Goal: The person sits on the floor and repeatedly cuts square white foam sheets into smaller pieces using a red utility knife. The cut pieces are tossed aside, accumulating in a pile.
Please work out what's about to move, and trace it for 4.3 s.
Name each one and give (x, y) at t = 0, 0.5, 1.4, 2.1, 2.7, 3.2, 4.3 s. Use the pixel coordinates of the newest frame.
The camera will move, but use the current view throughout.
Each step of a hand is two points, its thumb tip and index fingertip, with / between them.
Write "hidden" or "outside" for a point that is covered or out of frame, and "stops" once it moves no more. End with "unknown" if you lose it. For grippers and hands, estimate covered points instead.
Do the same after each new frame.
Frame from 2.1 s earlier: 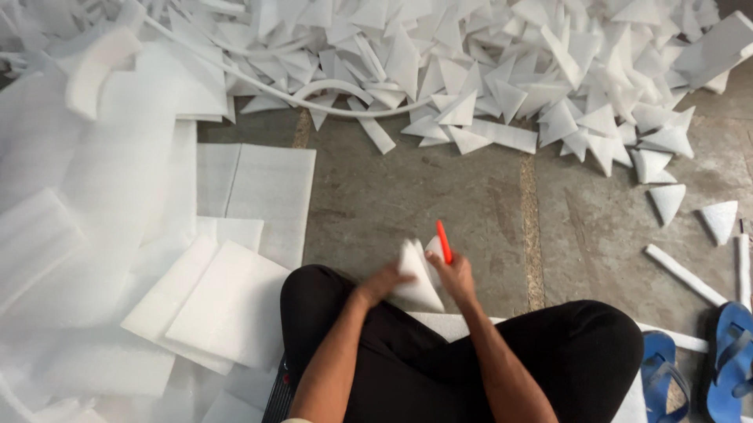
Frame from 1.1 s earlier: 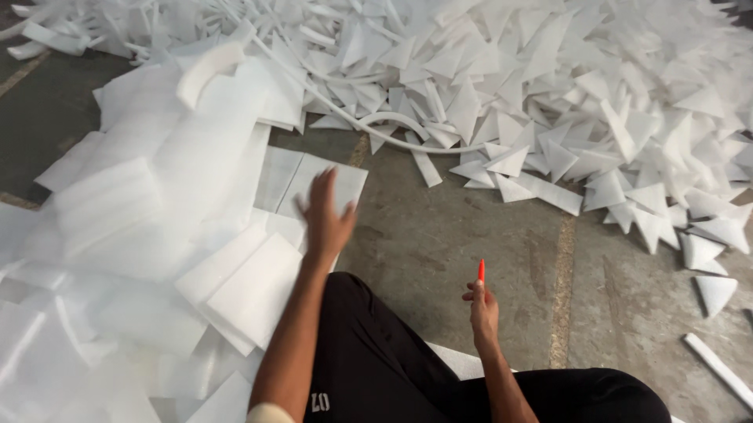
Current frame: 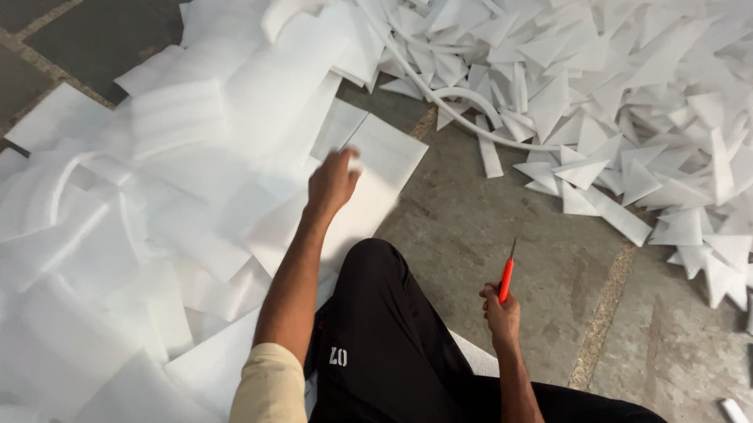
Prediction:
red utility knife: (506, 278) (583, 288) (555, 290) (462, 233) (458, 213) (462, 329) (460, 221)
square white foam sheet: (366, 200) (509, 260) (451, 243) stops
left hand: (358, 175)/(353, 156) (452, 253)/(448, 226) (439, 251)/(414, 227) (435, 272)/(443, 233) (438, 272)/(443, 233) stops
right hand: (488, 288)/(485, 285) (546, 282)/(548, 285) (527, 298)/(539, 289) (462, 259)/(468, 232) (460, 230)/(462, 211) (468, 355)/(468, 323) (462, 241)/(463, 222)

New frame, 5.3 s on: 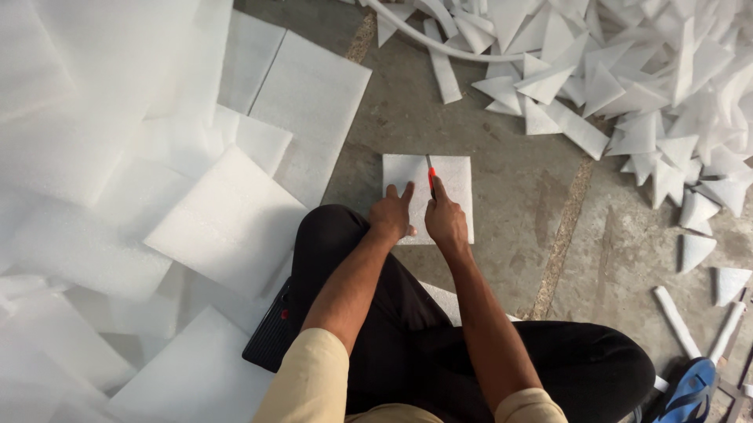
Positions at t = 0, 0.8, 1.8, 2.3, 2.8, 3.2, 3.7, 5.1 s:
red utility knife: (432, 179) (441, 281) (428, 177) (461, 257) (494, 239) (472, 223) (460, 243) (460, 245)
square white foam sheet: (427, 200) (423, 191) (423, 194) (430, 205) (447, 238) (444, 225) (430, 243) (438, 259)
left hand: (415, 235)/(408, 182) (409, 217)/(404, 206) (412, 228)/(412, 179) (414, 237)/(424, 195) (421, 222)/(404, 197) (446, 219)/(434, 200) (425, 217)/(426, 204) (432, 264)/(435, 237)
right hand: (433, 202)/(439, 175) (445, 313)/(449, 282) (430, 201)/(434, 178) (462, 287)/(472, 269) (478, 242)/(479, 243) (455, 231)/(453, 224) (441, 256)/(442, 252) (444, 266)/(454, 252)

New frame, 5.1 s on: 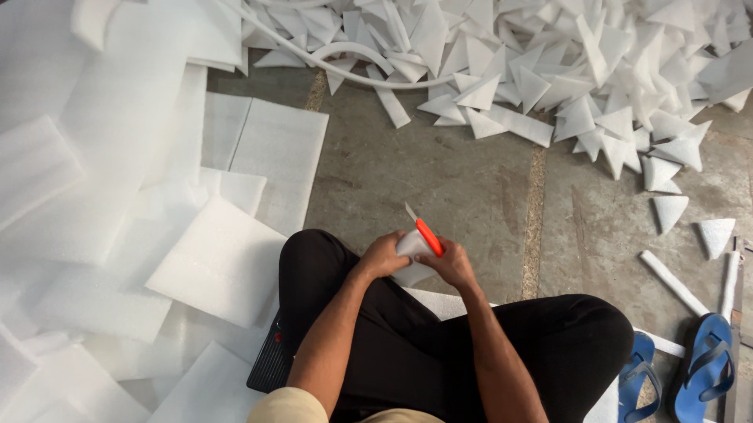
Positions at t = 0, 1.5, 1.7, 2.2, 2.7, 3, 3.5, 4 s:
red utility knife: (428, 236) (477, 210) (467, 214) (472, 219) (494, 214) (509, 214) (417, 222) (384, 168)
square white foam sheet: (216, 262) (216, 262) (216, 262) (304, 145) (444, 237) (412, 212) (390, 204) (391, 203)
left hand: (407, 259)/(406, 235) (321, 139)/(293, 99) (240, 224)/(202, 195) (268, 144)/(258, 130) (421, 196)/(426, 208) (372, 205)/(364, 207) (382, 232)/(375, 190) (378, 221)/(377, 190)
right hand: (418, 258)/(427, 245) (469, 217)/(455, 221) (456, 220)/(448, 224) (456, 230)/(453, 225) (483, 225)/(471, 225) (486, 220)/(491, 216) (422, 246)/(428, 219) (391, 192)/(388, 165)

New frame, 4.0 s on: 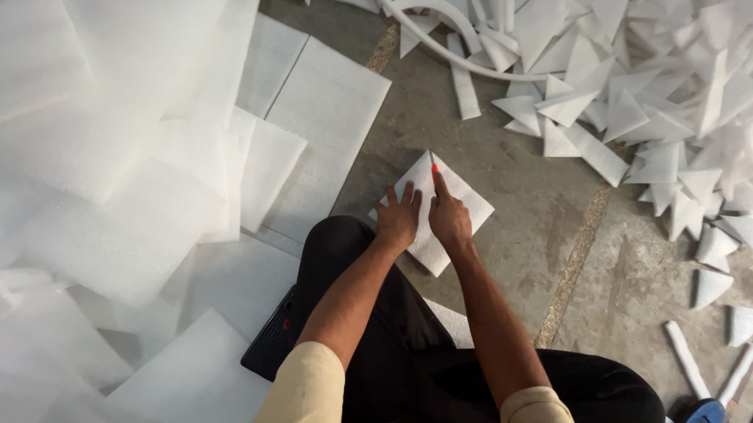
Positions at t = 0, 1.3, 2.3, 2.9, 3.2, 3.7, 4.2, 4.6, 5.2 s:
red utility knife: (435, 172) (446, 243) (441, 286) (447, 203) (446, 192) (446, 297) (447, 228) (440, 190) (447, 300)
left hand: (408, 223)/(417, 190) (415, 240)/(420, 196) (412, 231)/(419, 190) (427, 245)/(423, 196) (426, 244)/(424, 196) (425, 233)/(421, 205) (426, 241)/(426, 196) stops
right hand: (435, 200)/(441, 169) (449, 268)/(455, 241) (447, 312)/(447, 281) (447, 228)/(454, 201) (445, 213)/(452, 189) (451, 322)/(452, 293) (446, 254)/(455, 227) (440, 213)/(446, 186) (448, 324)/(463, 300)

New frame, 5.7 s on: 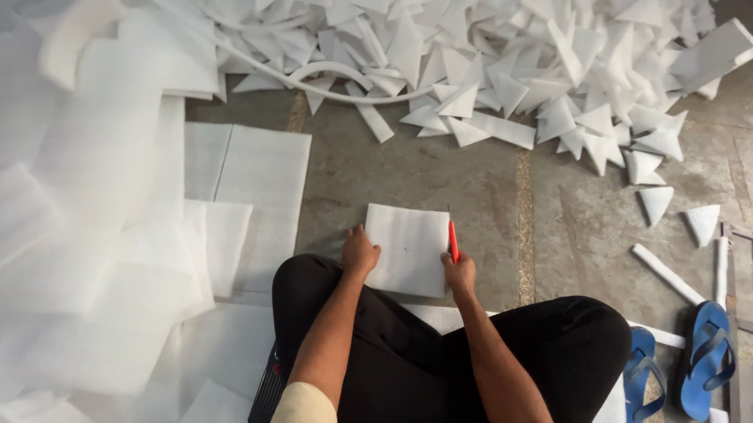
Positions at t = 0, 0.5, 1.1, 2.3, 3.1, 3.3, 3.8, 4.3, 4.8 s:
red utility knife: (453, 240) (415, 244) (420, 255) (448, 238) (463, 226) (458, 225) (449, 231) (498, 235) (486, 229)
square white foam sheet: (407, 250) (399, 251) (393, 261) (413, 258) hidden hidden hidden hidden hidden
square white foam sheet: (112, 325) (112, 325) (112, 325) (112, 325) (112, 325) (112, 325) (182, 293) (452, 228) (412, 237)
left hand: (380, 245)/(363, 225) (402, 245)/(393, 232) (376, 240)/(372, 230) (401, 258)/(403, 248) (376, 110)/(321, 54) (252, 248)/(196, 214) (220, 273)/(206, 242) (423, 230)/(417, 218) (376, 220)/(377, 228)
right hand: (445, 255)/(448, 254) (410, 254)/(406, 254) (404, 271)/(408, 266) (435, 249)/(442, 251) (461, 226)/(447, 231) (452, 229)/(441, 236) (424, 235)/(427, 236) (480, 233)/(477, 227) (460, 238)/(460, 234)

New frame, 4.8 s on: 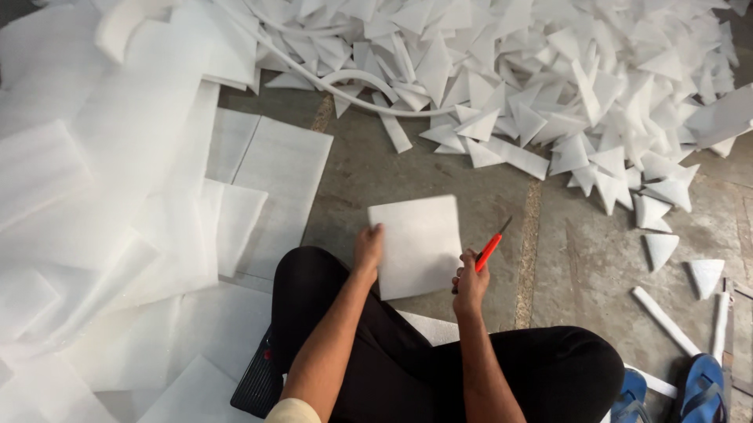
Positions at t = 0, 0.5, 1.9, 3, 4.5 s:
red utility knife: (488, 250) (420, 256) (414, 303) (391, 210) (412, 281)
square white foam sheet: (415, 247) (392, 233) (391, 226) (388, 222) (395, 225)
left hand: (383, 226)/(382, 234) (378, 255)/(381, 217) (379, 251)/(379, 219) (383, 255)/(375, 214) (390, 258)/(379, 216)
right hand: (462, 255)/(462, 252) (419, 274)/(429, 253) (424, 327)/(419, 299) (398, 227)/(395, 207) (420, 303)/(415, 276)

